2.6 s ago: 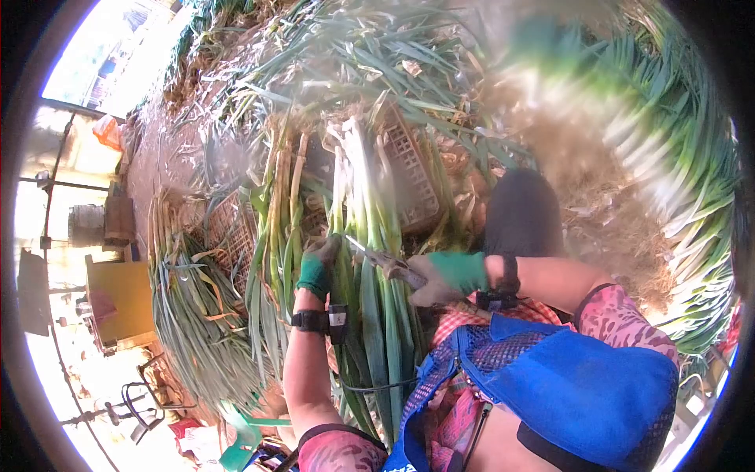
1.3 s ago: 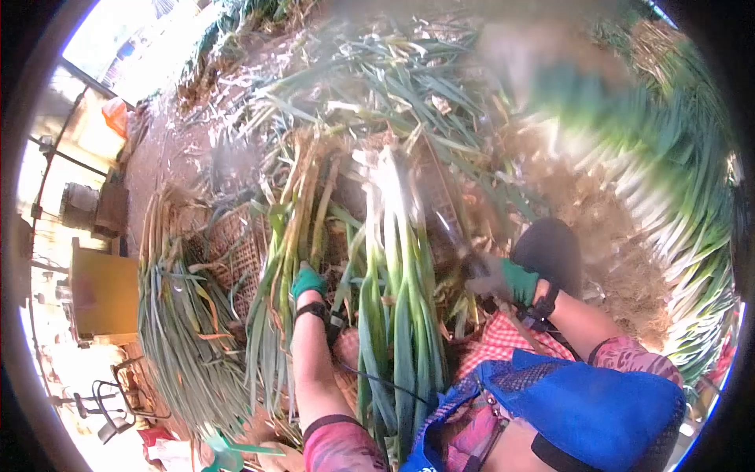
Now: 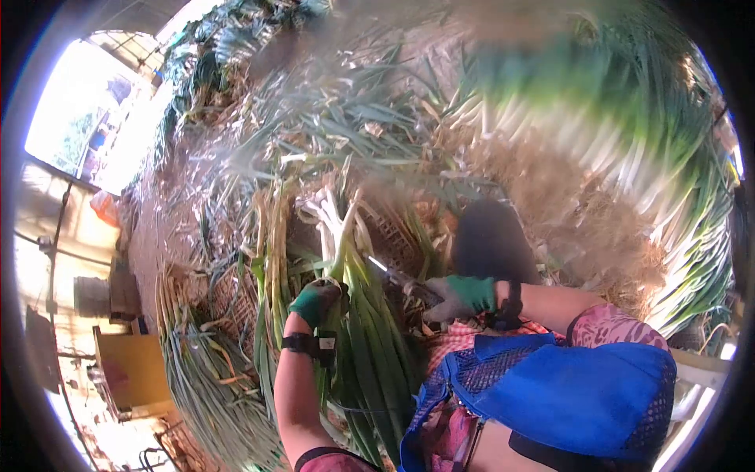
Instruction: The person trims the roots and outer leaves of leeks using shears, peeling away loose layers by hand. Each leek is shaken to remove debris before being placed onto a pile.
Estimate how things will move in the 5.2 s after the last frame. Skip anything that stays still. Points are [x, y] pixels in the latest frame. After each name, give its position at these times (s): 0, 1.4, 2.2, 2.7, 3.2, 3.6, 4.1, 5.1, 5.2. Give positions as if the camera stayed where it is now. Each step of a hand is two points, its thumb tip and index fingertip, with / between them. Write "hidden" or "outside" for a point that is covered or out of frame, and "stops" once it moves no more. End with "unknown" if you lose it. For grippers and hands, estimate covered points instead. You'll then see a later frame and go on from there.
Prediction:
metal trimming tool with hose: [410, 284] [362, 226] [359, 239] [368, 246] [353, 248] [372, 263] [405, 292] [391, 316] [384, 308]
handful of leeks: [339, 269] [328, 268] [307, 270] [283, 272] [283, 272] hidden hidden hidden hidden
handful of leeks: [280, 277] [280, 277] [280, 277] [280, 277] [262, 298] [243, 289] [336, 286] [325, 303] [325, 300]
left hand: [339, 287]/[340, 289] [336, 277]/[344, 284] [331, 287]/[339, 289] [283, 297]/[275, 298] [281, 312]/[267, 307] [262, 297]/[259, 296] [346, 299]/[349, 290] [344, 309]/[348, 305] [348, 308]/[351, 301]
right hand: [427, 318]/[427, 303] [366, 245]/[381, 243] [356, 255]/[372, 241] [375, 275]/[390, 260] [363, 278]/[377, 266] [374, 285]/[388, 282] [423, 321]/[426, 305] [416, 345]/[417, 331] [408, 336]/[413, 324]

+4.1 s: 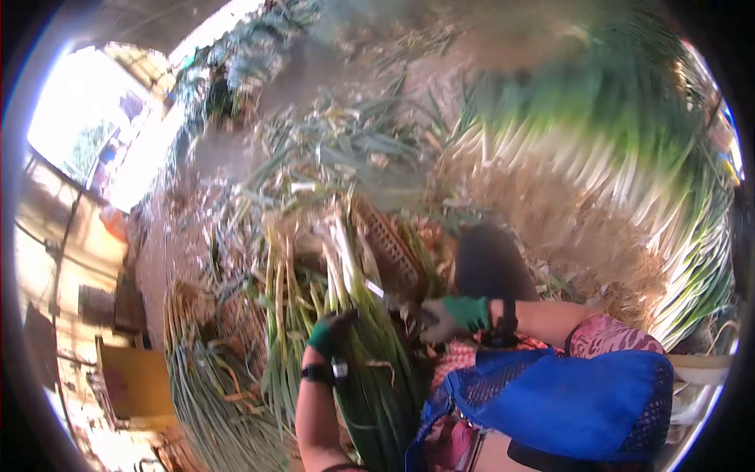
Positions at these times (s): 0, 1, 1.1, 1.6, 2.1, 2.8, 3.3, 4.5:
metal trimming tool with hose: [407, 310] [394, 332] [387, 325] [391, 325] [374, 302] [364, 313] [334, 276] [408, 282]
handful of leeks: [342, 304] [332, 319] [333, 317] [332, 311] [335, 313] [320, 312] [334, 308] [332, 304]
left hand: [352, 318]/[355, 311] [349, 326]/[354, 323] [354, 326]/[356, 320] [344, 318]/[349, 312] [348, 316]/[351, 320] [322, 326]/[332, 317] [340, 318]/[345, 319] [282, 322]/[277, 320]
right hand: [424, 336]/[427, 323] [416, 358]/[419, 346] [409, 350]/[415, 340] [410, 351]/[415, 338] [384, 327]/[395, 316] [381, 332]/[394, 325] [343, 296]/[355, 294] [416, 306]/[423, 298]

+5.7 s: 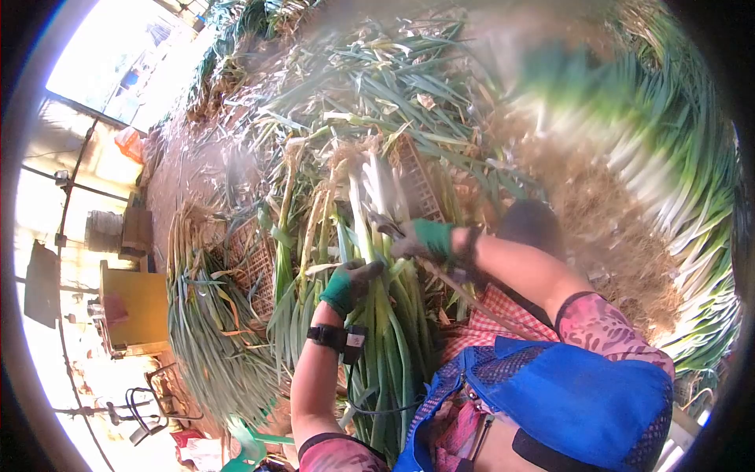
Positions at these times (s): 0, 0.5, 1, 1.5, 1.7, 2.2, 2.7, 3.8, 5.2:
metal trimming tool with hose: [387, 227] [376, 229] [389, 243] [416, 252] [432, 249] [448, 261] [430, 271] [419, 205] [388, 215]
handful of leeks: [314, 254] [314, 254] [321, 257] [312, 220] [363, 234] [375, 228] [381, 243] [387, 239] [370, 243]
left hand: [381, 262]/[381, 271] [336, 256]/[336, 256] [327, 273]/[318, 267] [310, 219]/[304, 233] [354, 253]/[348, 259] [398, 248]/[369, 235] [398, 264]/[372, 268] [407, 262]/[388, 271] [379, 260]/[374, 266]
right hand: [395, 253]/[407, 254] [389, 257]/[401, 245] [392, 268]/[411, 249] [423, 279]/[430, 272] [440, 280]/[441, 272] [454, 291]/[459, 282] [444, 306]/[451, 296] [405, 219]/[414, 217] [393, 240]/[389, 232]

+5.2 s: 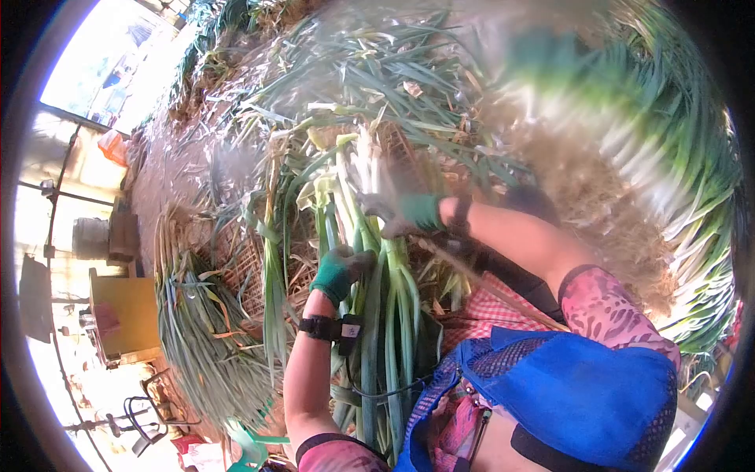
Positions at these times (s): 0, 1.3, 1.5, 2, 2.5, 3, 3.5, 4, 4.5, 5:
metal trimming tool with hose: [377, 206] [411, 217] [413, 222] [437, 247] [451, 260] [437, 248] [434, 229] [413, 196] [412, 192] [403, 193]
leeks with a folded leaf: [271, 244] [271, 251] [271, 252] [260, 240] [379, 232] [394, 238] [386, 229] [381, 228] [370, 241] [370, 241]
left hand: [370, 254]/[366, 260] [289, 275]/[266, 276] [282, 278]/[274, 279] [278, 274]/[280, 282] [392, 258]/[367, 257] [430, 271]/[412, 274] [404, 256]/[390, 239] [397, 254]/[385, 249] [369, 471]/[379, 471] [155, 379]/[142, 378]
right hand: [384, 232]/[379, 223] [419, 248]/[421, 220] [423, 253]/[423, 224] [441, 272]/[433, 253] [460, 302]/[451, 279] [449, 279]/[456, 268] [437, 257]/[447, 246] [416, 218]/[426, 213] [412, 211]/[412, 203] [404, 216]/[416, 204]

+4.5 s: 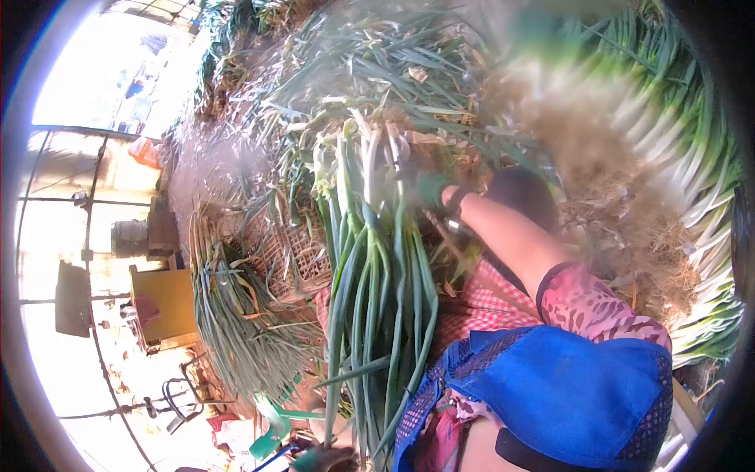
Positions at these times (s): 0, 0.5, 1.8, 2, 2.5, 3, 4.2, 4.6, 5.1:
metal trimming tool with hose: [407, 179] [399, 180] [386, 199] [417, 234] [442, 263] [452, 270] [369, 244] [343, 240] [335, 237]
small leek with bent leaves: hidden hidden hidden [361, 224] [379, 217] [376, 215] [344, 266] stops
left hand: [353, 441]/[365, 442] [186, 355]/[174, 354] [335, 242]/[322, 248] [386, 265]/[372, 251] [385, 219]/[388, 224] [389, 239]/[391, 238] [347, 280]/[360, 284] [358, 304]/[359, 286] [355, 304]/[357, 286]
right hand: [406, 197]/[410, 189] [399, 203]/[413, 190] [390, 227]/[404, 206] [426, 265]/[433, 245] [453, 295]/[452, 277] [471, 306]/[471, 288] [381, 268]/[394, 258] [357, 257]/[372, 246] [343, 258]/[357, 248]

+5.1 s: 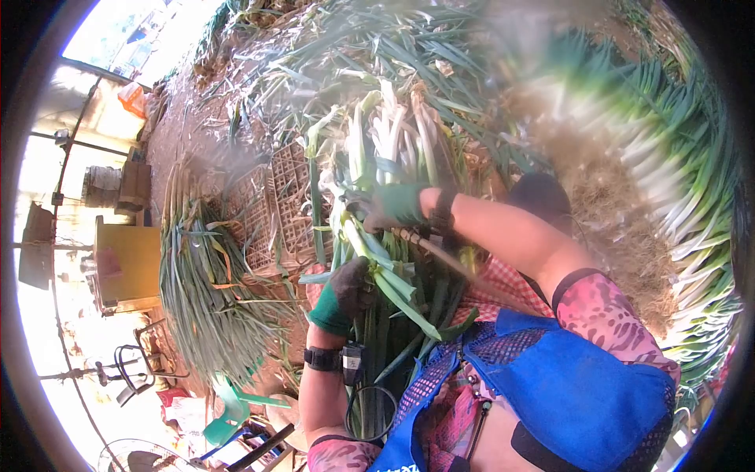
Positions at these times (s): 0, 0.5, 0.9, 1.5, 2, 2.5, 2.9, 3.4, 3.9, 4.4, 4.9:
metal trimming tool with hose: [357, 205] [350, 199] [461, 238] hidden hidden hidden hidden hidden hidden hidden hidden
small leek with bent leaves: [354, 240] [349, 239] [330, 255] [401, 283] [207, 236] hidden hidden hidden hidden hidden hidden
peeled white leeks: hidden hidden hidden hidden [363, 184] [379, 180] [386, 170] [274, 203] [215, 261] [251, 292] [240, 270]
left hand: [367, 284]/[372, 265] [360, 289]/[360, 262] [358, 285]/[357, 263] [408, 310]/[407, 301] [190, 208]/[195, 201] [397, 178]/[388, 173] [407, 176]/[404, 177] [276, 203]/[284, 202] [220, 269]/[224, 257] [263, 303]/[262, 290] [246, 266]/[247, 262]
right hand: [366, 229]/[378, 222] [368, 220]/[363, 215] [466, 271]/[465, 241] [387, 217]/[376, 228] [441, 231]/[443, 226] [479, 218]/[480, 186] [415, 183]/[415, 173] [481, 111]/[474, 109] [395, 161]/[402, 142] [427, 47]/[418, 39] [423, 191]/[432, 185]

